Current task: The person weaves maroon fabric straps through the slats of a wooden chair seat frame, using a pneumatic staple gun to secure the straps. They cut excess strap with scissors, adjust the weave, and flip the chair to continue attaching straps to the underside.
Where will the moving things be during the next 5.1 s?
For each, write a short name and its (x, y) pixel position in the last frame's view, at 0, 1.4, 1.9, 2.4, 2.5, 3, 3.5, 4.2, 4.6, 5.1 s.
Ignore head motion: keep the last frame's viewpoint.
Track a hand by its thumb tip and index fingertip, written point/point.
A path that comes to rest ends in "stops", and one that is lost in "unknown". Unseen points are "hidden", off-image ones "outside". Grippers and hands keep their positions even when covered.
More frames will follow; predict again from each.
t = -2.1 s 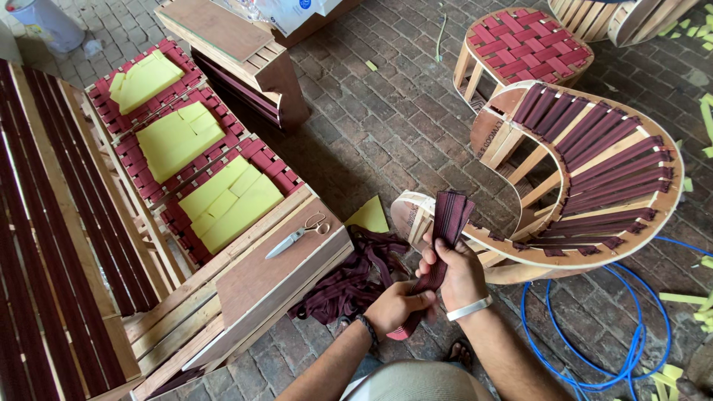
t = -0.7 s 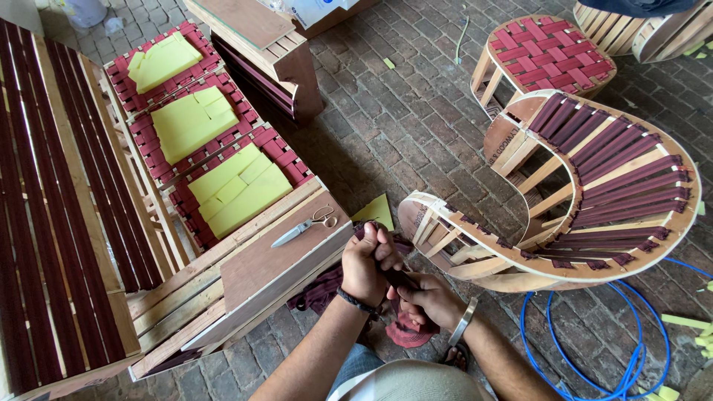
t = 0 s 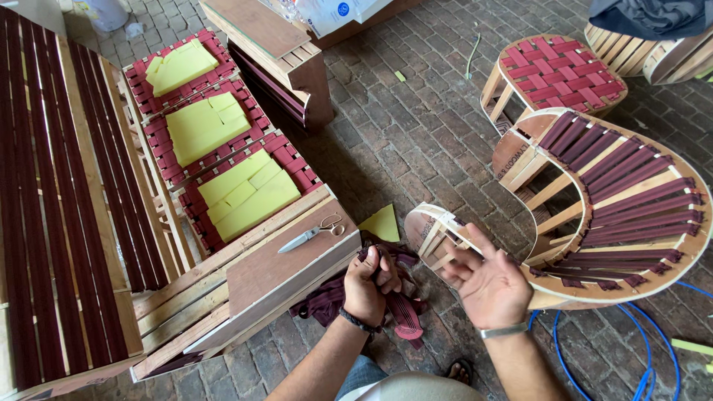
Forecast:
long maroon webbing strap: (392, 295) (394, 297) (410, 297) (439, 295) (436, 292) (413, 283) (455, 317) (507, 350) (547, 350) (569, 330)
left hand: (371, 246)/(383, 268) (375, 248)/(385, 265) (414, 266)/(419, 287) (445, 293)/(450, 308) (440, 287)/(450, 302) (425, 266)/(431, 286) (456, 322)/(442, 336) (503, 366)/(484, 365) (540, 361)/(530, 358) (559, 339)/(532, 343)
right hand: (504, 258)/(470, 236) (425, 290)/(420, 272) (475, 265)/(460, 264) (461, 260)/(455, 262) (457, 259)/(450, 264) (431, 248)/(415, 246) (486, 291)/(472, 294) (573, 327)/(557, 333) (595, 327)/(577, 329) (606, 328)/(584, 317)

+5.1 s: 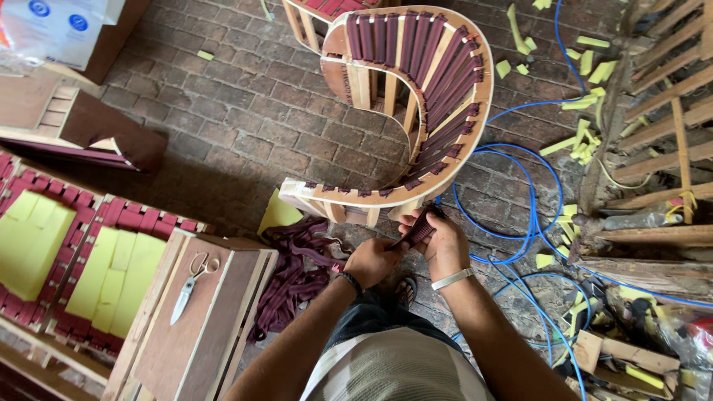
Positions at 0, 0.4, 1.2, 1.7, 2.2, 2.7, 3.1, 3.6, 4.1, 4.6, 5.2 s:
long maroon webbing strap: (412, 234) (403, 210) (376, 228) (316, 234) (331, 153) (337, 164) (337, 161) (325, 155) (366, 197) (365, 245) (366, 229)
curved wooden chair frame: (418, 123) (418, 123) (405, 114) (356, 119) (343, 117) (344, 124) (346, 110) (349, 84) (354, 83) (338, 88) (352, 127)
left hand: (408, 247)/(395, 261) (402, 223)/(398, 241) (391, 217)/(383, 220) (277, 202)/(272, 199) (327, 164)/(323, 152) (333, 180)/(329, 169) (334, 171)/(327, 162) (328, 164)/(318, 156) (368, 192)/(367, 194) (350, 233)/(352, 233) (379, 206)/(381, 213)
right hand: (433, 215)/(417, 215) (433, 207)/(431, 199) (459, 149)/(438, 136) (372, 176)/(364, 155) (424, 98)/(430, 99) (416, 71)/(415, 78) (417, 65)/(405, 76) (406, 40)/(397, 49) (371, 5)/(368, 4) (380, 80)/(396, 75) (486, 182)/(483, 174)

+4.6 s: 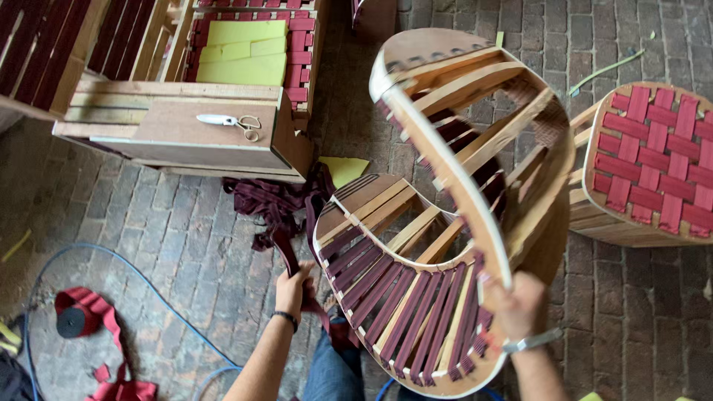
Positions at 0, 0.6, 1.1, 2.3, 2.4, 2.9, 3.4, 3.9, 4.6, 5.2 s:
long maroon webbing strap: (299, 284) (311, 284) (293, 277) (233, 207) (217, 216) (206, 272) (234, 309) (253, 316) (331, 282) (326, 300)
curved wooden chair frame: (457, 223) (418, 244) (404, 255) (345, 232) (339, 234) (345, 255) stops
left hand: (308, 265)/(311, 267) (339, 294)/(334, 297) (309, 296)/(303, 295) (240, 227)/(235, 220) (230, 233)/(226, 232) (217, 303)/(213, 302) outside/(194, 391) outside (311, 312)/(310, 303) (324, 233)/(326, 234)
right hand: (485, 272)/(498, 290) outside (367, 384)/(368, 381) (333, 278)/(348, 260) (332, 277)/(348, 259) (207, 301)/(221, 287) (254, 230)/(239, 247) (322, 190)/(320, 198) (365, 154)/(371, 148) (372, 174)/(366, 176)

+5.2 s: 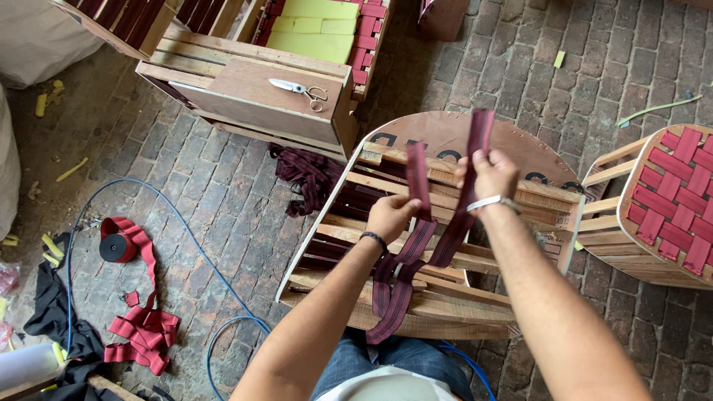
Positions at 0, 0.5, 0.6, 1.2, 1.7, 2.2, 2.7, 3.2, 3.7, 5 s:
long maroon webbing strap: (410, 262) (415, 286) (410, 286) (390, 280) (376, 269) (368, 259) (327, 275) (347, 272) (349, 259) (398, 234)
curved wooden chair frame: (440, 223) (440, 223) (440, 223) (440, 223) (440, 223) (440, 223) (440, 223) (440, 223) (426, 268) (463, 203)
blue pneumatic staple gun: hidden hidden hidden hidden hidden outside outside outside (423, 238) (467, 119)
left hand: (418, 201)/(416, 204) (402, 194)/(402, 182) (409, 204)/(411, 192) (402, 203)/(407, 209) (398, 186)/(400, 189) (425, 187)/(425, 192) (428, 216)/(425, 219) (382, 182)/(376, 182) (388, 185)/(386, 187) (398, 142)/(396, 150)
right hand: (478, 153)/(471, 155) (467, 161)/(470, 156) (446, 186)/(435, 197) (402, 219)/(413, 216) (413, 314)/(423, 313) outside outside outside (420, 249)/(418, 256) (456, 158)/(459, 163)

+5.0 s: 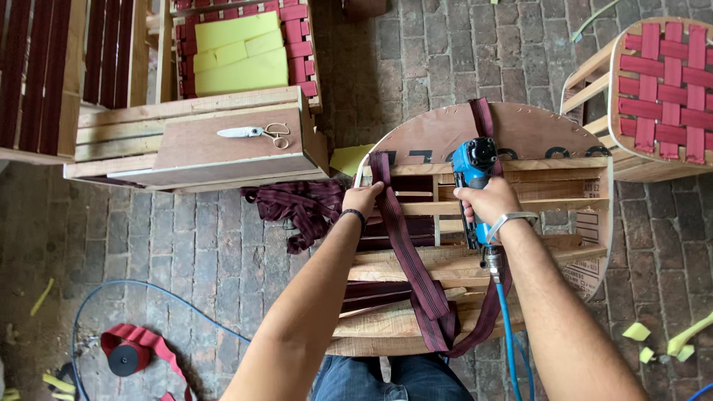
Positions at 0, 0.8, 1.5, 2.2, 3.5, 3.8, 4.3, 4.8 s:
long maroon webbing strap: (421, 278) (412, 271) (414, 274) (416, 275) (366, 298) (358, 306) (354, 298) (344, 297)
curved wooden chair frame: (474, 223) (451, 215) (457, 218) (455, 211) (455, 211) (455, 211) (455, 211) (452, 223)
blue pneumatic staple gun: (475, 178) (370, 160) (361, 164) (381, 203) (366, 229) (356, 231) (319, 365) (307, 378)
left hand: (382, 183)/(381, 188) (377, 180)/(378, 189) (378, 182)/(380, 191) (380, 189)/(387, 195) (353, 336)/(353, 351) (349, 328)/(355, 335) (345, 319)/(349, 327) (339, 313)/(341, 325)
right hand: (457, 191)/(462, 197) (389, 180)/(393, 187) (384, 180)/(385, 181) (404, 211)/(410, 217) (397, 228)/(402, 232) (391, 226)/(398, 232) (352, 367)/(363, 363) (326, 370)/(334, 369)

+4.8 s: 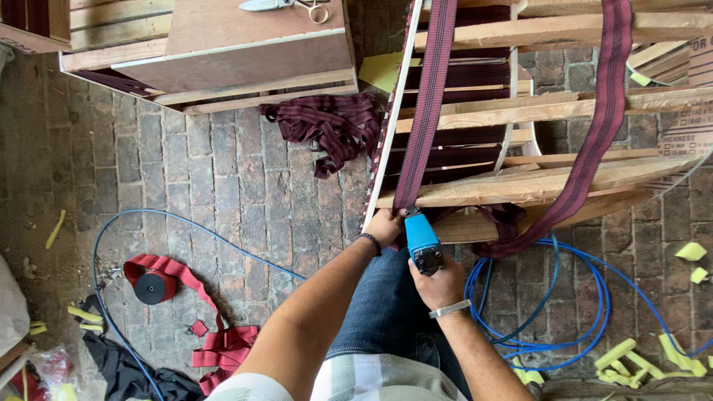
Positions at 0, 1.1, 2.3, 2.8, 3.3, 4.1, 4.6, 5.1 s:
long maroon webbing strap: (410, 192) (413, 188) (429, 185) (419, 181) (424, 172) (438, 137) (438, 132) (437, 126)
curved wooden chair frame: (546, 95) (547, 104) (553, 78) (570, 79) (578, 78) (566, 81) (559, 82) (557, 90)
blue pneumatic staple gun: (423, 243) (409, 237) (475, 155) (469, 153) (463, 150) (518, 56) (497, 49) (541, 135)
left hand: (406, 209)/(408, 223) (414, 211)/(416, 213) (419, 209)/(424, 221) (399, 180)/(389, 187) (442, 152)/(416, 102) (468, 88)/(427, 64) (467, 86)/(427, 60) (465, 78)/(428, 60)
right hand: (412, 257)/(420, 257) (413, 253)/(418, 234) (453, 176)/(462, 183) (453, 173)/(463, 180) (447, 169)/(456, 171) (490, 73)/(493, 68) (472, 68)/(477, 66) (513, 143)/(518, 152)

